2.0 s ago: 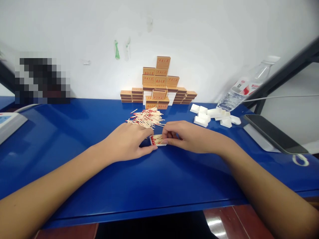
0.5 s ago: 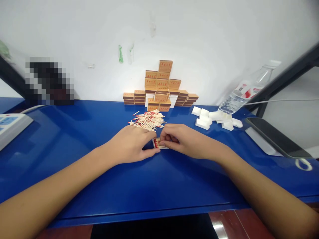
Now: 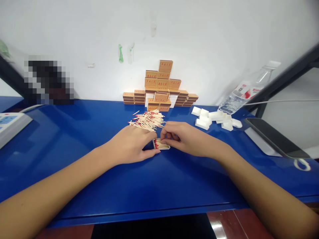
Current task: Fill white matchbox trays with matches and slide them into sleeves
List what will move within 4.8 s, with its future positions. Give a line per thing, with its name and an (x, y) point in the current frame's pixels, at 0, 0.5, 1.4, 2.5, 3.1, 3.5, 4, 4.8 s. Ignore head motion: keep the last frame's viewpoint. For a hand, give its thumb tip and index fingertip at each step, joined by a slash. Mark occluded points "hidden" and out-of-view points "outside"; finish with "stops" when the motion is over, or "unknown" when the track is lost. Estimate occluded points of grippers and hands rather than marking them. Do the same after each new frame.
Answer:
white matchbox tray: (161, 144) (165, 150) (161, 150) (161, 151) (161, 149) (161, 150) (157, 149) (149, 129)
left hand: (157, 150)/(151, 143) (160, 157)/(155, 150) (156, 155)/(157, 143) (159, 159)/(154, 149) (158, 155)/(153, 147) (159, 158)/(153, 148) (159, 157)/(147, 150) (147, 136)/(142, 129)
right hand: (164, 140)/(165, 143) (162, 131)/(168, 135) (161, 134)/(166, 137) (163, 149)/(167, 149) (169, 149)/(166, 150) (164, 150)/(168, 150) (162, 152)/(161, 154) (156, 143)/(161, 143)

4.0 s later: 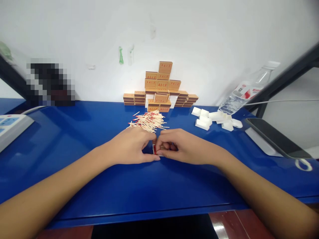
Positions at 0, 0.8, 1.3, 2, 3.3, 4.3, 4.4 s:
white matchbox tray: (158, 149) (149, 130) (159, 144) (164, 153) (163, 151) (173, 168) (169, 158)
left hand: (159, 158)/(148, 151) (147, 137)/(142, 129) (157, 150)/(149, 144) (161, 161)/(155, 153) (160, 157)/(153, 149) (167, 174)/(165, 165) (164, 165)/(160, 158)
right hand: (162, 153)/(161, 155) (156, 144)/(161, 144) (162, 142)/(166, 145) (164, 130)/(168, 131) (164, 139)/(165, 142) (154, 136)/(159, 137) (160, 135)/(165, 136)

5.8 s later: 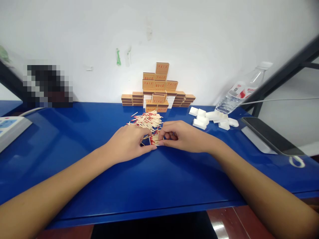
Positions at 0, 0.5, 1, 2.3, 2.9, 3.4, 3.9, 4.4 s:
white matchbox tray: (156, 140) (156, 140) (156, 141) (157, 140) (163, 150) (159, 131) (149, 119) (149, 117)
left hand: (154, 147)/(146, 143) (155, 147)/(146, 142) (155, 147)/(146, 144) (156, 146)/(148, 142) (159, 156)/(156, 149) (156, 138)/(152, 133) (147, 126)/(144, 117) (148, 125)/(144, 114)
right hand: (160, 143)/(161, 144) (163, 143)/(165, 143) (164, 144)/(159, 146) (164, 141)/(164, 143) (202, 115)/(207, 116) (186, 118)/(188, 120) (184, 90)/(188, 96) (185, 90)/(190, 94)

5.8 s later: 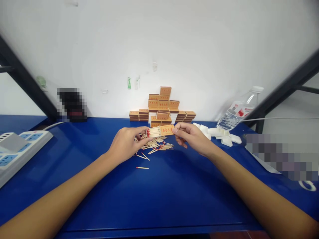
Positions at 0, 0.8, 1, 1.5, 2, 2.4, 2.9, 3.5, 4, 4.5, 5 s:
white matchbox tray: (155, 132) (155, 135) (153, 138) (153, 138) (153, 139) (154, 136) hidden hidden hidden hidden hidden
orange matchbox sleeve: (167, 130) (168, 135) (161, 138) (160, 142) (159, 137) (161, 134) (131, 110) (134, 109) stops
white matchbox tray: (203, 139) (203, 139) (203, 139) (203, 139) (203, 139) (203, 139) (203, 139) (201, 139) (200, 140) (164, 163) (162, 160)
left hand: (152, 138)/(151, 130) (153, 141)/(154, 131) (156, 144)/(156, 132) (160, 151)/(162, 130) (160, 144)/(161, 132) (163, 141)/(161, 131) (129, 112)/(126, 108) (132, 110)/(128, 111) (147, 138)/(147, 136) (165, 177)/(162, 157) (160, 167)/(158, 159)
right hand: (171, 129)/(176, 135) (171, 134)/(178, 139) (167, 140)/(173, 144) (165, 139)/(160, 139) (164, 143)/(158, 132) (167, 139)/(161, 131) (172, 133)/(167, 130) (177, 129)/(176, 132) (204, 143)/(205, 145) (167, 151)/(169, 154) (169, 146)/(173, 149)

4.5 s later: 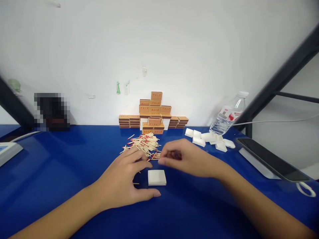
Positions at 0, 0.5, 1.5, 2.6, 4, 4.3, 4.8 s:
white matchbox tray: (157, 177) (154, 173) (152, 170) (149, 175) (151, 179) (154, 183) (152, 175)
red-tipped match: hidden (158, 158) (148, 172) (148, 181) (152, 183) hidden hidden
left hand: (158, 195)/(154, 170) (153, 181)/(150, 172) (150, 176)/(149, 169) (151, 181)/(146, 178) (148, 184)/(149, 179) (148, 189)/(149, 182) (147, 183)/(146, 177)
right hand: (159, 163)/(162, 166) (162, 156)/(166, 159) (158, 168)/(157, 168) (151, 180)/(152, 183) (152, 178)/(154, 180) (158, 158)/(158, 159) (159, 160)/(161, 164)

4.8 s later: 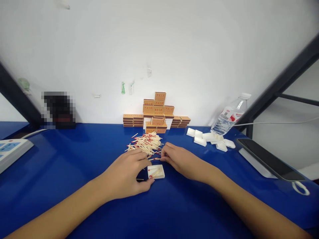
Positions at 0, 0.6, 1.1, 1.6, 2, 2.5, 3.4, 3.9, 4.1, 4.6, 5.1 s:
white matchbox tray: (156, 172) (153, 167) (155, 169) (155, 170) (155, 170) (155, 169) (158, 167) (156, 167) (156, 165) (156, 169) (156, 170)
red-tipped match: hidden hidden hidden hidden hidden hidden (162, 156) (163, 151) (156, 163) hidden hidden
left hand: (152, 179)/(150, 173) (154, 177)/(151, 160) (154, 175)/(154, 166) (154, 177)/(151, 169) (155, 177)/(154, 168) (156, 175)/(153, 167) (157, 174)/(156, 165) (155, 174)/(153, 165) (154, 172)/(153, 162) (156, 174)/(153, 166) (156, 176)/(151, 167)
right hand: (163, 158)/(164, 161) (165, 160)/(166, 164) (159, 163)/(156, 165) (158, 164)/(158, 165) (159, 165)/(157, 167) (161, 163)/(155, 163) (166, 154)/(167, 155) (168, 150)/(169, 154) (161, 160)/(163, 163) (160, 167)/(160, 169) (159, 166)/(158, 171)

